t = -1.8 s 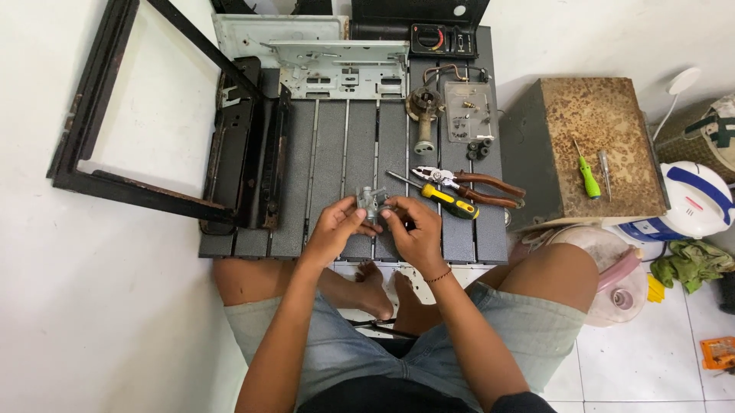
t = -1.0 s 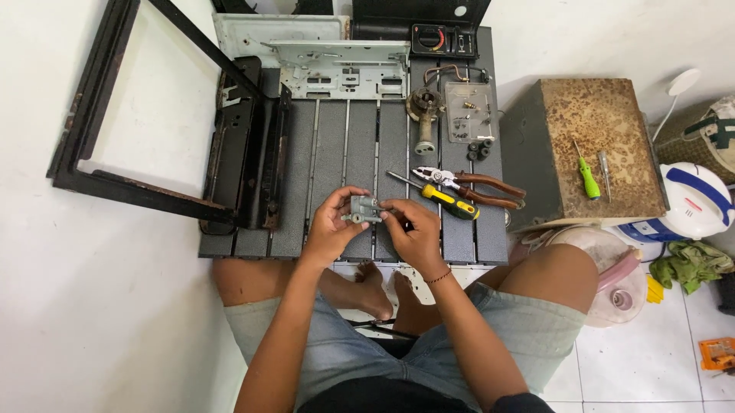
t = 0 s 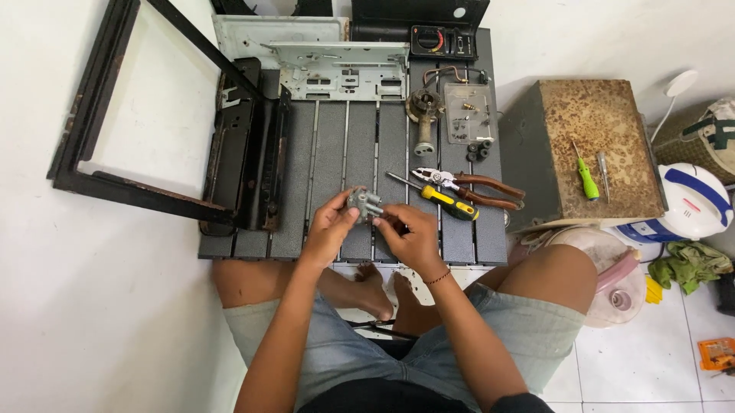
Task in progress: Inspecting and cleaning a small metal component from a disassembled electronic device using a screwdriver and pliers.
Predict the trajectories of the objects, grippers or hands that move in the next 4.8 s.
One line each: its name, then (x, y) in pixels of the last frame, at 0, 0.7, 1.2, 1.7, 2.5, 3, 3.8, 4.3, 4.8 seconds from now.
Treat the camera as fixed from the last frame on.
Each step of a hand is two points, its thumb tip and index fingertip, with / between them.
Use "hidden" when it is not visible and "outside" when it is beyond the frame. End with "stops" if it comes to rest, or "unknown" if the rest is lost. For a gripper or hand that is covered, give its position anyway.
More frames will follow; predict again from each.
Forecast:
small gray metal valve body: (364, 204) (355, 202) (358, 206) (351, 205) (345, 204) (348, 206) (348, 207) (350, 210) (352, 215)
brown-handled pliers: (465, 185) (465, 185) (465, 185) (465, 185) (461, 193) (434, 241) (368, 263) (373, 263) (379, 266)
left hand: (359, 212)/(360, 189) (359, 215)/(349, 185) (365, 224)/(358, 184) (348, 207)/(344, 175) (341, 207)/(347, 183) (346, 211)/(351, 189) (344, 219)/(354, 193) (348, 220)/(359, 199) (351, 221)/(363, 207)
right hand: (374, 215)/(379, 212) (373, 216)/(369, 218) (369, 222)/(366, 221) (481, 206)/(483, 171) (473, 206)/(488, 211) (445, 293)/(437, 245) (389, 306)/(371, 275) (398, 258)/(382, 283) (401, 260)/(394, 285)

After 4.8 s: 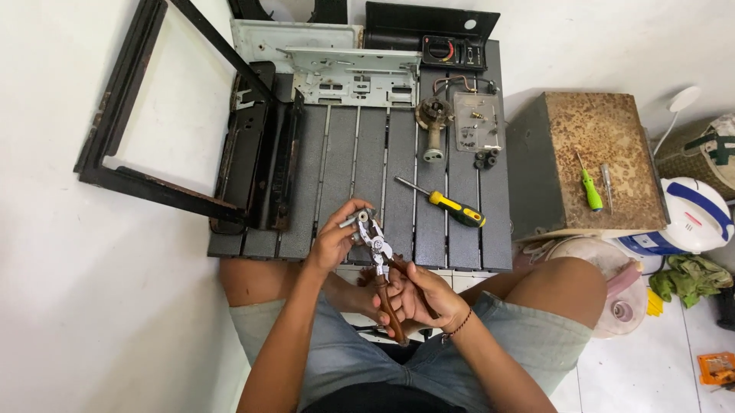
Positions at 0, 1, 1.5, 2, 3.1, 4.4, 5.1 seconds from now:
small gray metal valve body: (361, 219) (361, 214) (363, 218) (354, 212) (360, 212) (374, 224) (372, 215)
brown-handled pliers: (386, 270) (391, 275) (388, 274) (425, 262) (474, 190) stops
left hand: (359, 225)/(372, 212) (360, 220)/(366, 201) (360, 226)/(373, 207) (349, 219)/(355, 197) (356, 218)/(363, 196) (365, 210)/(378, 221) (382, 228)/(374, 194)
right hand: (408, 265)/(400, 289) (418, 276)/(378, 306) (413, 270)/(368, 297) (450, 268)/(439, 296) (478, 214)/(478, 181) (386, 219)/(387, 213) (390, 220)/(390, 206)

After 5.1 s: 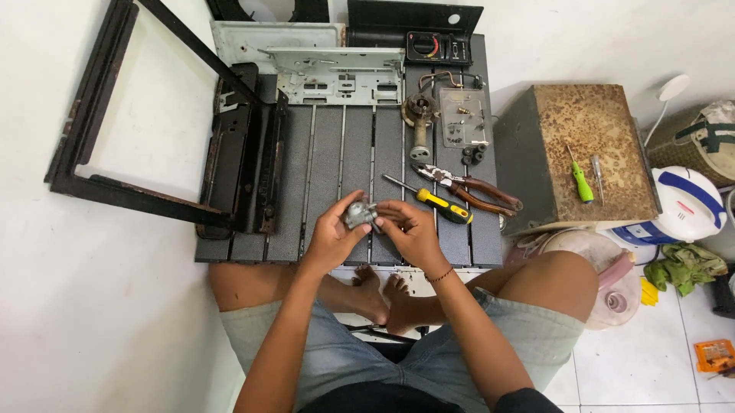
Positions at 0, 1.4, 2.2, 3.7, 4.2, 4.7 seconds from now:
left hand: (370, 227)/(361, 193) (372, 230)/(355, 192) (366, 228)/(359, 193) (369, 226)/(365, 195) (365, 224)/(359, 192) (353, 221)/(352, 196)

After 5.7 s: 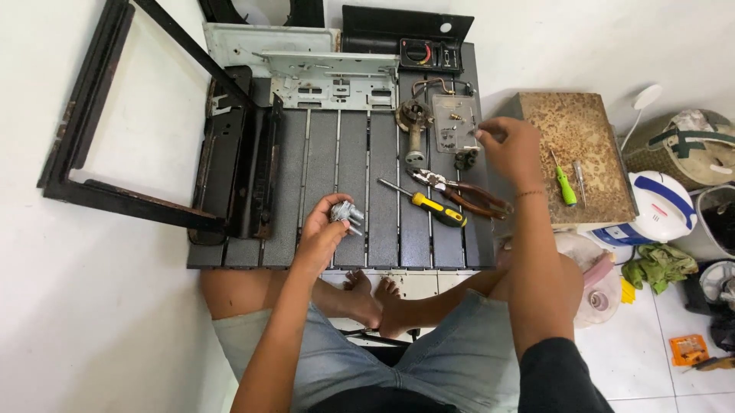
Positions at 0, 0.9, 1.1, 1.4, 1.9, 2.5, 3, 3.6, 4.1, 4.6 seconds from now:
small gray metal valve body: (346, 215) (330, 205) (334, 208) (338, 212) (342, 217) (340, 214) (337, 212) (339, 209) (341, 211) (345, 214)
clear-handled tester screwdriver: (579, 179) (579, 179) (579, 179) (579, 179) (579, 179) (579, 179) (570, 167) (573, 162) (620, 124) (473, 125)
left hand: (350, 225)/(349, 201) (315, 202)/(333, 189) (323, 205)/(335, 191) (330, 211)/(342, 195) (338, 219)/(347, 201) (341, 221)/(346, 203) (339, 219)/(343, 200) (342, 215)/(346, 198) (341, 216)/(345, 198) (343, 221)/(349, 197)
right hand: (477, 133)/(478, 126) (470, 135)/(477, 131) (454, 164)/(455, 160) (425, 213)/(425, 211) (524, 167)/(529, 171) (590, 203)/(614, 209) (580, 192)/(597, 200) (579, 187)/(583, 184) (615, 149)/(637, 146) (445, 146)/(473, 116)

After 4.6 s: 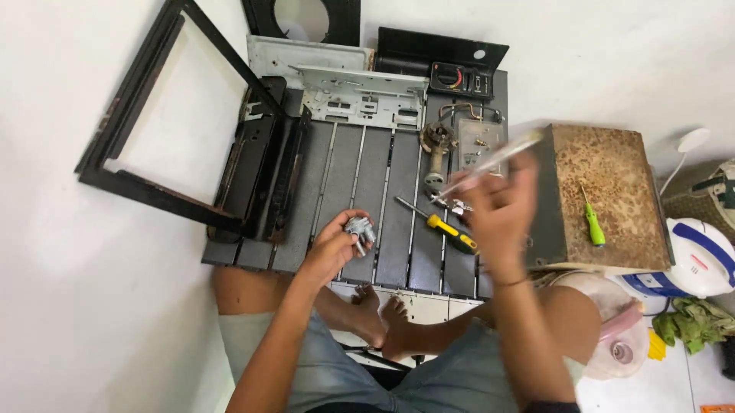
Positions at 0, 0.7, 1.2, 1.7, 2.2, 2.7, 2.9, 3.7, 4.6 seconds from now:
clear-handled tester screwdriver: (491, 162) (368, 223) (376, 209) (371, 203) (371, 207) (371, 207) (372, 202) (359, 221) (375, 204)
right hand: (467, 176)/(500, 148) (355, 231)/(364, 218) (360, 224)/(368, 215) (360, 213)/(362, 201) (358, 223)/(362, 211) (358, 222)/(362, 210) (358, 222)/(365, 208) (353, 230)/(354, 222) (360, 219)/(367, 209)

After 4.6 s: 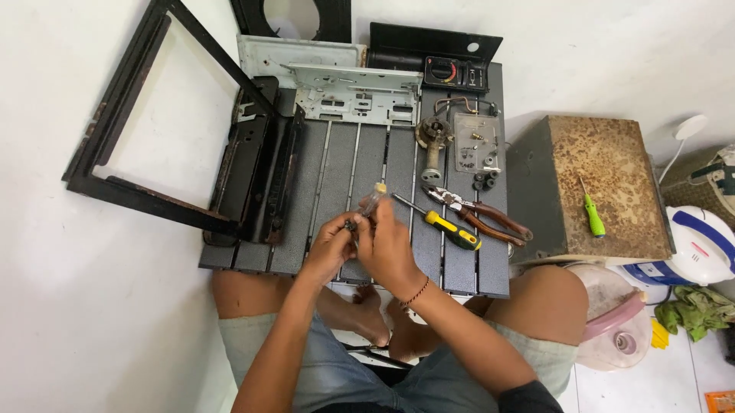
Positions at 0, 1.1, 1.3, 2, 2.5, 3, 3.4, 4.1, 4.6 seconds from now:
clear-handled tester screwdriver: (371, 202) (375, 195) (374, 206) (376, 207) (376, 208) (375, 216) (372, 217) (387, 195) (385, 207)
left hand: (354, 232)/(364, 220) (354, 235)/(361, 217) (354, 234)/(362, 214) (359, 230)/(367, 217) (354, 237)/(365, 221) (352, 239)/(369, 220) (356, 238)/(368, 227) (353, 234)/(363, 219) (340, 221)/(355, 210)
right hand: (357, 217)/(364, 207) (360, 211)/(367, 199) (358, 219)/(366, 207) (361, 220)/(369, 208) (360, 222)/(368, 209) (358, 226)/(369, 219) (359, 230)/(367, 221) (366, 213)/(377, 197) (392, 230)/(397, 219)

